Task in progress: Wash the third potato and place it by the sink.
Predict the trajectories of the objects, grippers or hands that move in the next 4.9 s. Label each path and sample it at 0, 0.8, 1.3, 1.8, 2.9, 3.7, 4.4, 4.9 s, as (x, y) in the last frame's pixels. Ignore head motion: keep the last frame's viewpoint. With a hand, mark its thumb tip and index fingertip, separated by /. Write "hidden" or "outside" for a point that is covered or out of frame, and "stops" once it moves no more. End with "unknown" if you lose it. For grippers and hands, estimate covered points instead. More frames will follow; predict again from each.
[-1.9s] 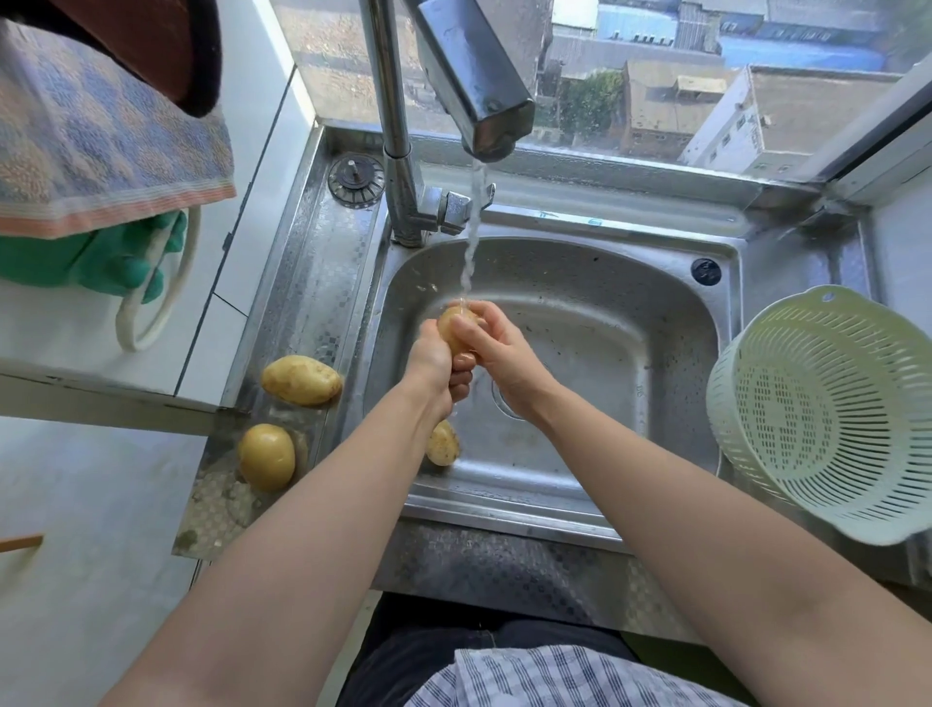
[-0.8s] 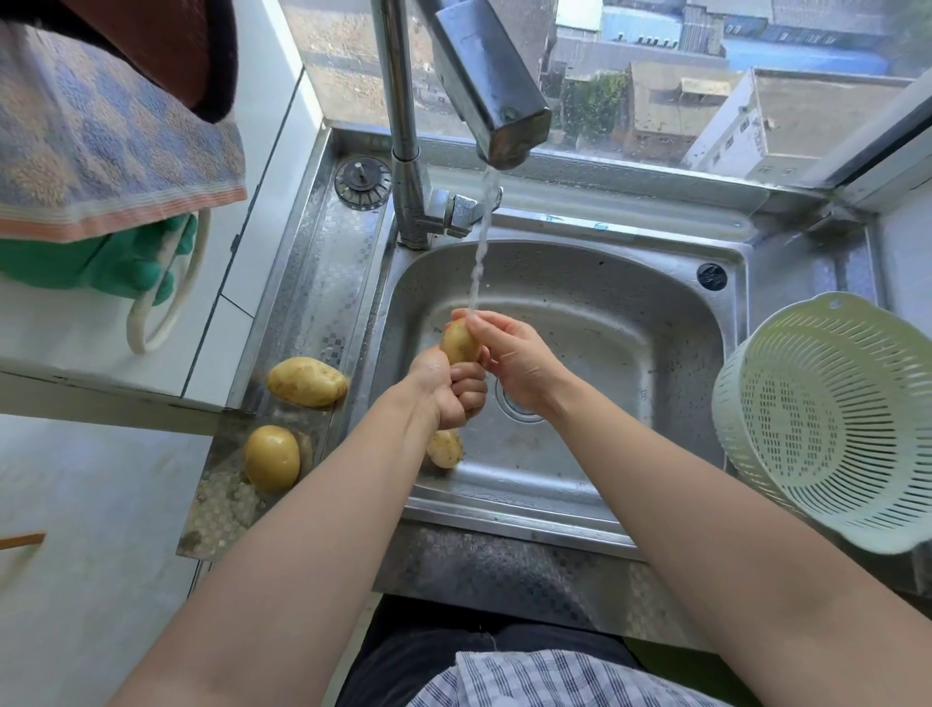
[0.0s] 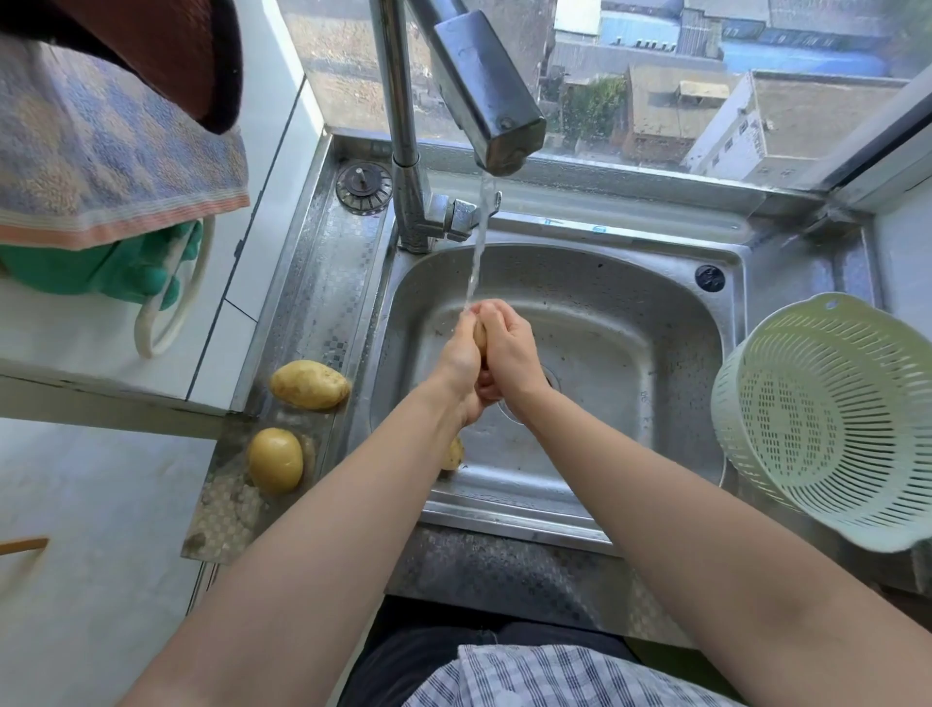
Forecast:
small yellow potato: (479, 335) (478, 323) (471, 343) (465, 334) (463, 331) hidden hidden (462, 327)
left hand: (468, 308)/(503, 342) (456, 310)/(494, 339) (452, 306)/(501, 349) (450, 309)/(487, 349) (459, 312)/(487, 332) (462, 305)/(488, 340) (476, 297)/(477, 293) (448, 294)/(470, 306)
right hand: (481, 308)/(465, 321) (451, 314)/(454, 312) (462, 315)/(456, 319) (472, 313)/(467, 315) (483, 324)/(471, 305) (462, 292)/(441, 308) (481, 304)/(457, 321) (480, 290)/(449, 324)

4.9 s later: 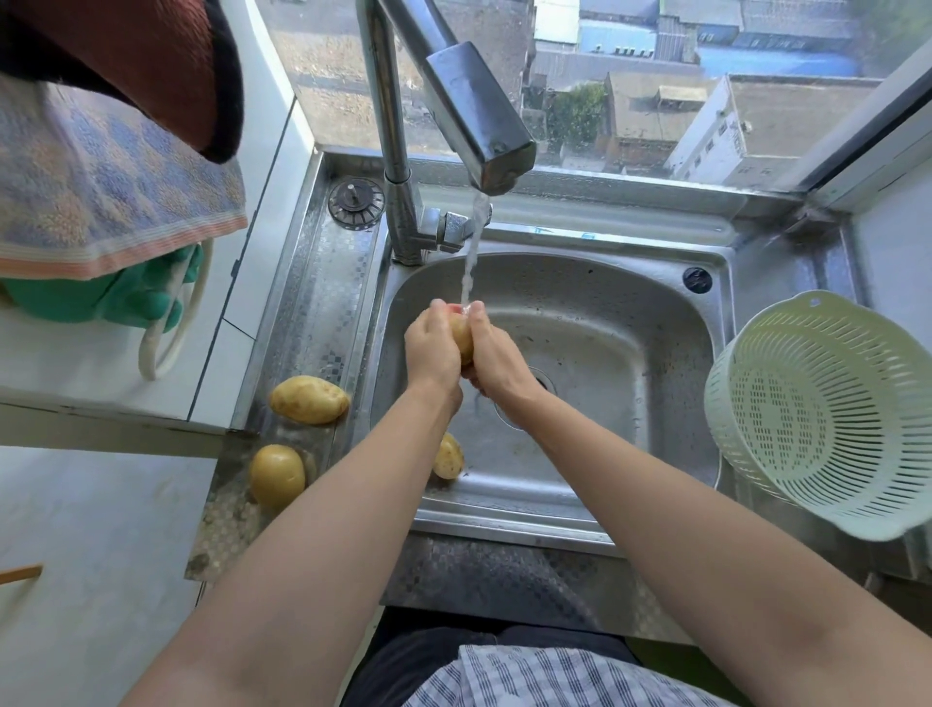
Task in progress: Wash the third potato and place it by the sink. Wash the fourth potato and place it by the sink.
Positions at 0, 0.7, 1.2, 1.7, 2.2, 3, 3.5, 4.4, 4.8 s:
small yellow potato: (459, 337) (451, 332) (442, 338) (405, 345) (326, 337) (320, 343) stops
oval yellow potato: (447, 458) (447, 458) (447, 458) (447, 458) (447, 458) (451, 464) (465, 378) (457, 336) (452, 338)
left hand: (444, 305)/(466, 316) (422, 312)/(458, 319) (453, 326)/(455, 327) (426, 343)/(406, 327) (332, 338)/(303, 327) (467, 452)/(446, 427) (461, 344)/(480, 357) (431, 305)/(472, 353) (441, 315)/(458, 354)
right hand: (475, 300)/(446, 334) (457, 315)/(457, 324) (459, 318)/(457, 328) (444, 327)/(429, 338) (441, 354)/(416, 357) (482, 413)/(473, 419) (459, 349)/(459, 351) (445, 299)/(448, 314) (441, 302)/(437, 307)

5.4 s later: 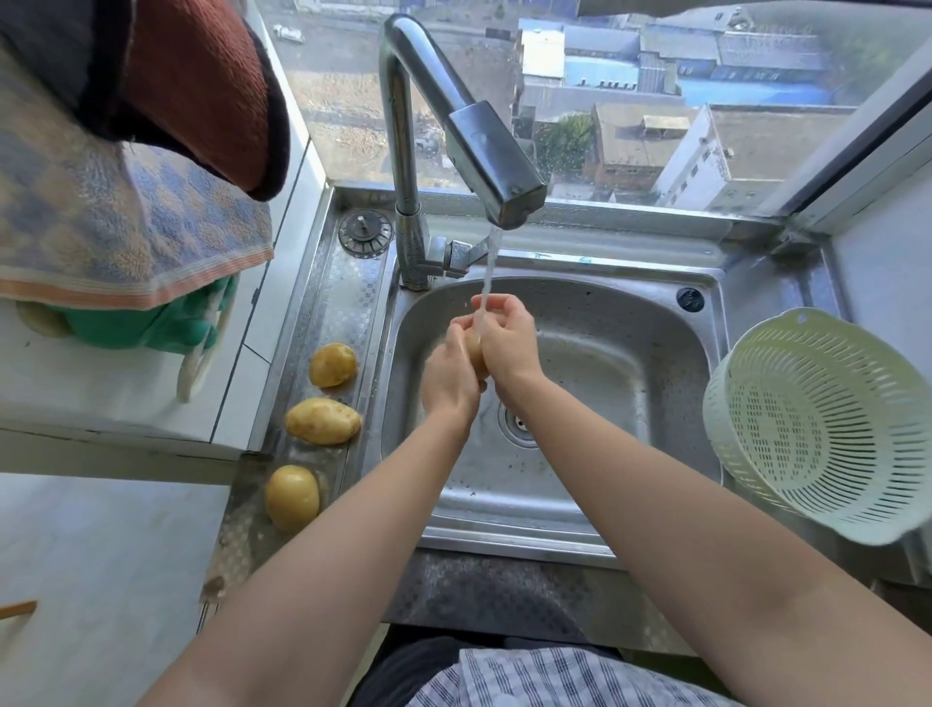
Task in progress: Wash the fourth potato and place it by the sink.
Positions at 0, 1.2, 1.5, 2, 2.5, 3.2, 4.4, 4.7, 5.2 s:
left hand: (455, 325)/(489, 342) (448, 326)/(476, 360) (436, 340)/(467, 360) (462, 313)/(485, 351) (434, 328)/(471, 362) (462, 322)/(494, 368) (447, 341)/(477, 357) (440, 343)/(467, 362) (442, 346)/(473, 366)
right hand: (479, 316)/(473, 305) (463, 316)/(458, 312) (478, 307)/(466, 302) (486, 318)/(470, 318) (474, 320)/(452, 328) (496, 310)/(469, 327) (471, 327)/(458, 323) (462, 335)/(448, 326) (463, 336)/(451, 329)

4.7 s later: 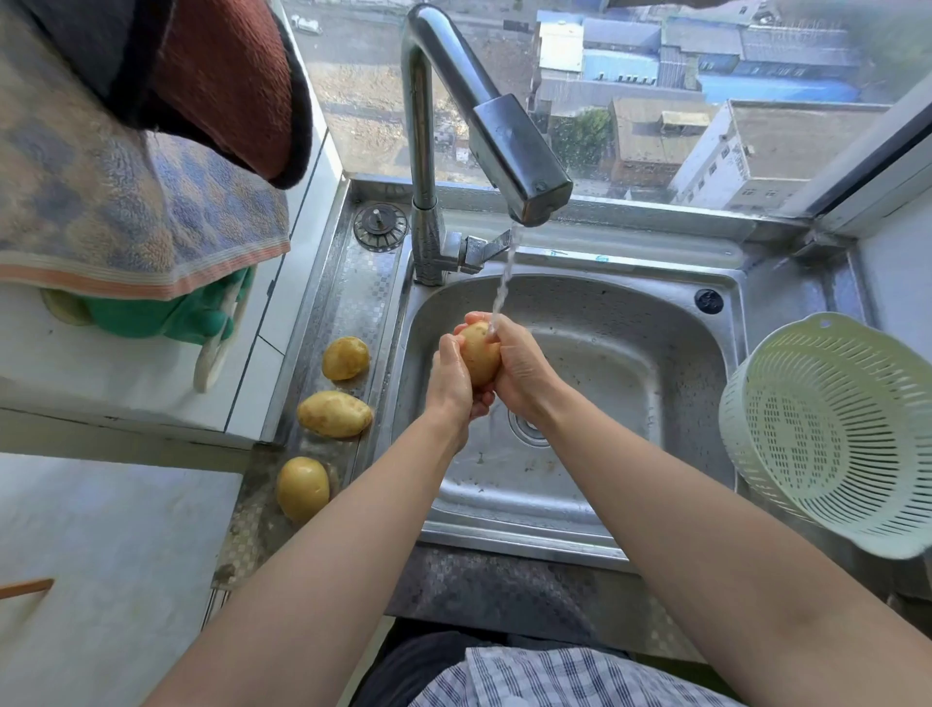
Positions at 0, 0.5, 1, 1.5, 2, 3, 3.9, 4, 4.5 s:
oval yellow potato: (478, 353) (477, 357) (469, 344) (475, 336) (460, 352) (474, 361) (460, 349) (480, 347) (436, 365)
left hand: (453, 339)/(480, 359) (456, 343)/(486, 363) (441, 328)/(477, 372) (437, 319)/(487, 363) (426, 329)/(470, 363) (474, 328)/(497, 335) (421, 325)/(473, 367) (458, 317)/(497, 368) (466, 355)/(436, 355)
right hand: (476, 332)/(462, 323) (477, 333)/(465, 325) (469, 335)/(453, 321) (453, 324)/(452, 320) (481, 330)/(473, 303) (472, 319)/(457, 315) (470, 329)/(455, 328) (493, 323)/(473, 334) (468, 371)/(448, 375)

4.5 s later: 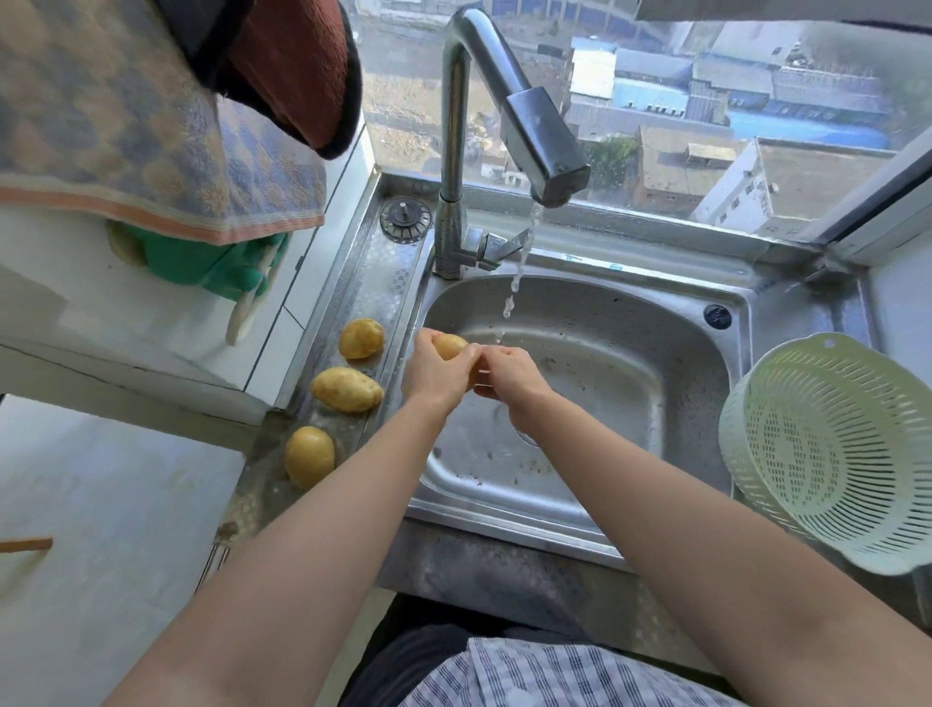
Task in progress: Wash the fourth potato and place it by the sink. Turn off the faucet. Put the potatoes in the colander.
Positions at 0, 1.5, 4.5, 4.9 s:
oval yellow potato: (447, 350) hidden hidden (268, 459)
round smooth potato: (310, 456) (322, 438) hidden (348, 438)
left hand: (477, 342)/(448, 340) (327, 468)/(288, 434) (445, 272)/(423, 233) (334, 378)/(333, 375)
right hand: (478, 358)/(458, 361) (335, 449)/(352, 427) (495, 283)/(499, 281) (386, 375)/(377, 342)

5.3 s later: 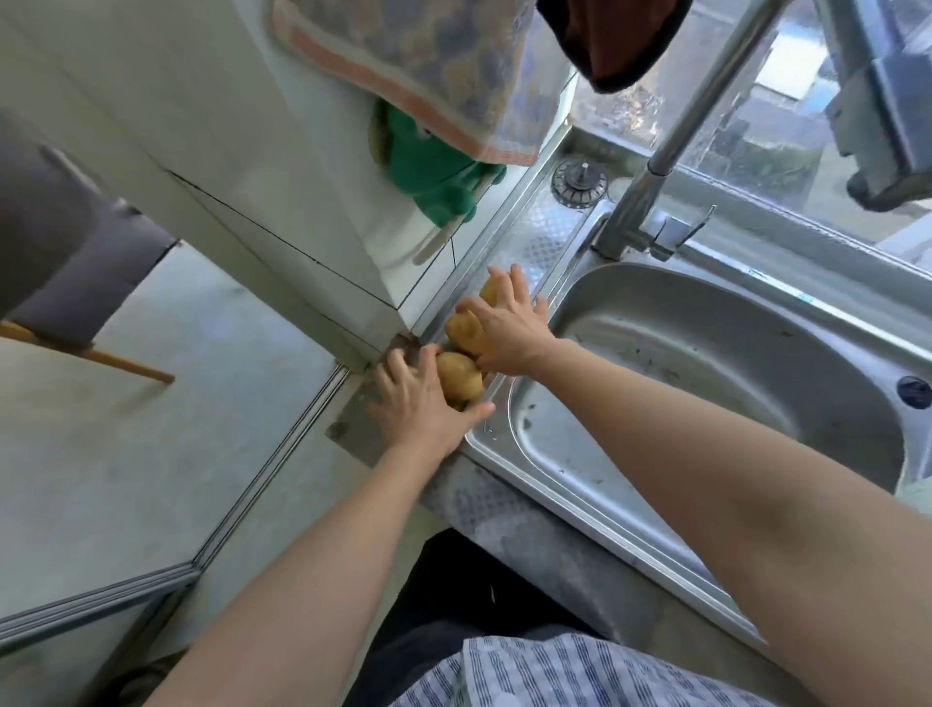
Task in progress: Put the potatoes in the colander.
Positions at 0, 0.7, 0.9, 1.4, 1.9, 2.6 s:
small yellow potato: (494, 293) (498, 302) (545, 293) hidden hidden hidden
long spotted potato: (467, 332) (476, 333) (510, 314) (677, 401) (883, 458) outside
round smooth potato: (456, 376) (453, 369) (478, 359) (615, 378) (793, 421) outside
left hand: (495, 407)/(433, 352) (480, 386)/(435, 349) (504, 379)/(461, 340) (645, 403)/(599, 358) (826, 463)/(776, 389) outside
right hand: (471, 359)/(460, 308) (472, 362)/(481, 308) (491, 340)/(517, 296) (640, 403)/(672, 410) (816, 454)/(874, 445) outside

